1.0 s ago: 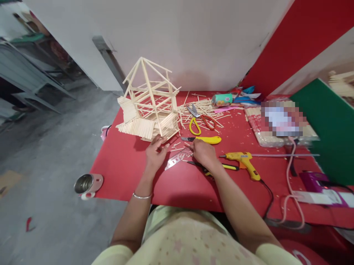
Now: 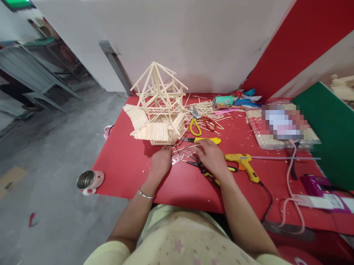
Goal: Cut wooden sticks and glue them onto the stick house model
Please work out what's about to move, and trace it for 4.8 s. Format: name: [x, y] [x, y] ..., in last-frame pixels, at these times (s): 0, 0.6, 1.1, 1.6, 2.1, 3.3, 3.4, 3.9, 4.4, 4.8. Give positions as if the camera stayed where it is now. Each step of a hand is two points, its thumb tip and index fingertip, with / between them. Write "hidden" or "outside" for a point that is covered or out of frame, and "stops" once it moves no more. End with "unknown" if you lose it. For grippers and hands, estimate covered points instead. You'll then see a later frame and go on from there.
short wooden stick: [191, 147] [177, 152] [170, 135] [169, 133] [169, 132] [170, 132] [169, 132] [170, 132] [170, 135] [183, 149]
left hand: [170, 152]/[171, 153] [171, 151]/[171, 149] [168, 135]/[172, 141] [170, 131]/[171, 139] [169, 132]/[168, 139] [168, 131]/[168, 138] [168, 131]/[168, 138] [168, 131]/[168, 138] [171, 137]/[175, 141] [185, 149]/[187, 152]
right hand: [196, 147]/[195, 144] [181, 157]/[180, 161] [169, 138]/[171, 149] [167, 136]/[168, 145] [167, 135]/[167, 145] [167, 135]/[167, 147] [167, 135]/[167, 148] [167, 136]/[167, 148] [169, 140]/[170, 152] [186, 159]/[184, 168]

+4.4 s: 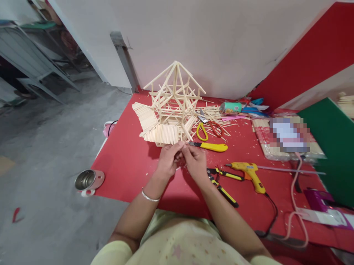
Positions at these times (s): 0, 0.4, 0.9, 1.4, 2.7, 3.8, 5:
short wooden stick: [182, 140] [193, 155] [205, 155] [202, 153] [202, 159] [205, 166] [203, 164]
black and yellow snips: [215, 177] [215, 177] [215, 177] [215, 177] [250, 196] [224, 180] [221, 179]
left hand: [184, 142]/[186, 146] [197, 156]/[197, 158] [211, 157]/[207, 157] [207, 154]/[203, 155] [204, 159]/[203, 159] [208, 167]/[209, 173] [204, 165]/[204, 174]
right hand: [182, 145]/[180, 157] [197, 166]/[192, 175] [226, 167]/[221, 159] [204, 133]/[211, 123] [257, 222]/[229, 204] [226, 193]/[225, 170] [220, 191]/[218, 172]

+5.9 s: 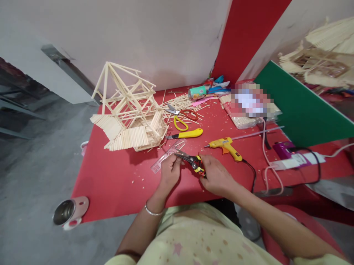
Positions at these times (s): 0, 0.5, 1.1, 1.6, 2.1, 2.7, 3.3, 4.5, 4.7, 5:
short wooden stick: [179, 156] [177, 157] [180, 156] [180, 156] [180, 156] [182, 156] [171, 151] [146, 136] stops
black and yellow snips: [196, 163] [196, 168] [198, 166] [197, 166] [197, 166] [199, 165] [193, 171] stops
left hand: [180, 156]/[184, 162] [183, 157]/[184, 161] [182, 157]/[186, 159] [182, 157]/[186, 158] [182, 157]/[187, 160] [182, 155]/[184, 159] [171, 150]/[173, 155] [145, 138]/[151, 138] [146, 135]/[150, 136] [146, 134]/[149, 136]
right hand: [203, 175]/[198, 155] [202, 177]/[199, 166] [206, 176]/[201, 158] [207, 177]/[200, 155] [206, 178]/[199, 157] [204, 173]/[202, 162] [226, 153]/[231, 147] [146, 141]/[149, 147] stops

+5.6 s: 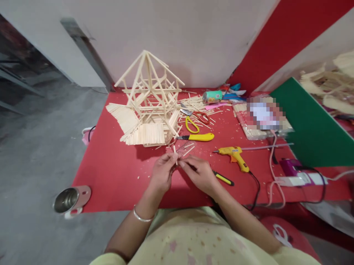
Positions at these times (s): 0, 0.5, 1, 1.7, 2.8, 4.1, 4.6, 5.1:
short wooden stick: [175, 153] [186, 156] [193, 158] [192, 162] [191, 160] stops
black and yellow snips: [217, 176] [211, 177] [217, 173] [213, 172] [213, 172] [214, 173] [215, 173] [219, 168]
left hand: [178, 154]/[178, 157] [188, 158]/[186, 161] [194, 160]/[195, 161] [194, 164]/[196, 167] [192, 162]/[191, 170] [191, 160]/[190, 169] [191, 161]/[190, 170] [194, 160]/[193, 163]
right hand: [183, 164]/[180, 166] [216, 189]/[212, 180] [218, 190]/[211, 163] [214, 184]/[208, 161] [211, 184]/[205, 163] [212, 182]/[206, 165] [212, 183]/[206, 162] [215, 178]/[210, 163]

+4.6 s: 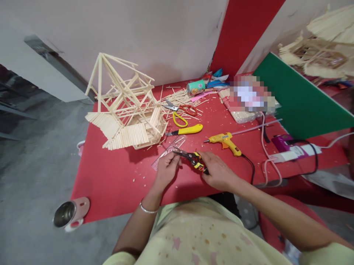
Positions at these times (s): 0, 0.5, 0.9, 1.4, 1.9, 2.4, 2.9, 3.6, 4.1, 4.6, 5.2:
short wooden stick: [178, 154] [178, 153] [171, 149] [161, 146] [151, 140] [152, 141] [149, 138] [149, 138] [149, 137] [149, 137] [150, 140]
left hand: [179, 155]/[180, 164] [180, 153]/[182, 157] [171, 148]/[173, 153] [164, 147]/[163, 150] [154, 137]/[154, 141] [152, 137]/[153, 138] [149, 134]/[148, 135] [149, 134]/[148, 134] [149, 133]/[148, 133] [149, 133]/[148, 134] [152, 135]/[152, 136]
right hand: [205, 172]/[197, 153] [207, 167]/[201, 154] [206, 168]/[207, 150] [231, 146]/[233, 139] [229, 142]/[233, 134] [155, 150]/[155, 144] [151, 142]/[151, 139] [151, 142]/[150, 139] [151, 141]/[151, 139] [151, 142]/[150, 139] [154, 144]/[152, 143]

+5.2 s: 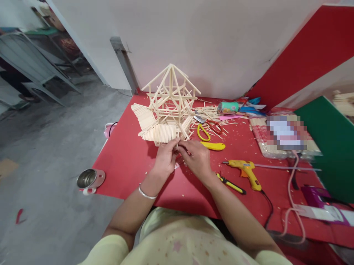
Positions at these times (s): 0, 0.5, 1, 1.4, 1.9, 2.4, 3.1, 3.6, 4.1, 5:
short wooden stick: [178, 143] [192, 160] [204, 157] [199, 150] [200, 157] [200, 160] [197, 169] [198, 177] [190, 190] [195, 168]
yellow utility knife: [209, 145] [209, 145] [209, 145] [211, 141] [222, 165] [220, 167] [225, 171] [218, 182] [255, 158] [222, 162]
left hand: [183, 139]/[180, 140] [195, 165]/[192, 160] [207, 161]/[204, 161] [202, 153]/[201, 153] [205, 156]/[204, 159] [204, 159]/[203, 167] [198, 168]/[196, 177] [204, 175]/[201, 182] [193, 180]/[191, 193] [199, 167]/[199, 174]
right hand: [179, 147]/[177, 145] [214, 177]/[212, 171] [216, 157]/[215, 153] [215, 149]/[216, 145] [222, 173]/[222, 162] [219, 173]/[222, 162] [228, 177]/[231, 171] [219, 187]/[221, 180] [246, 168]/[252, 167] [221, 165]/[227, 162]

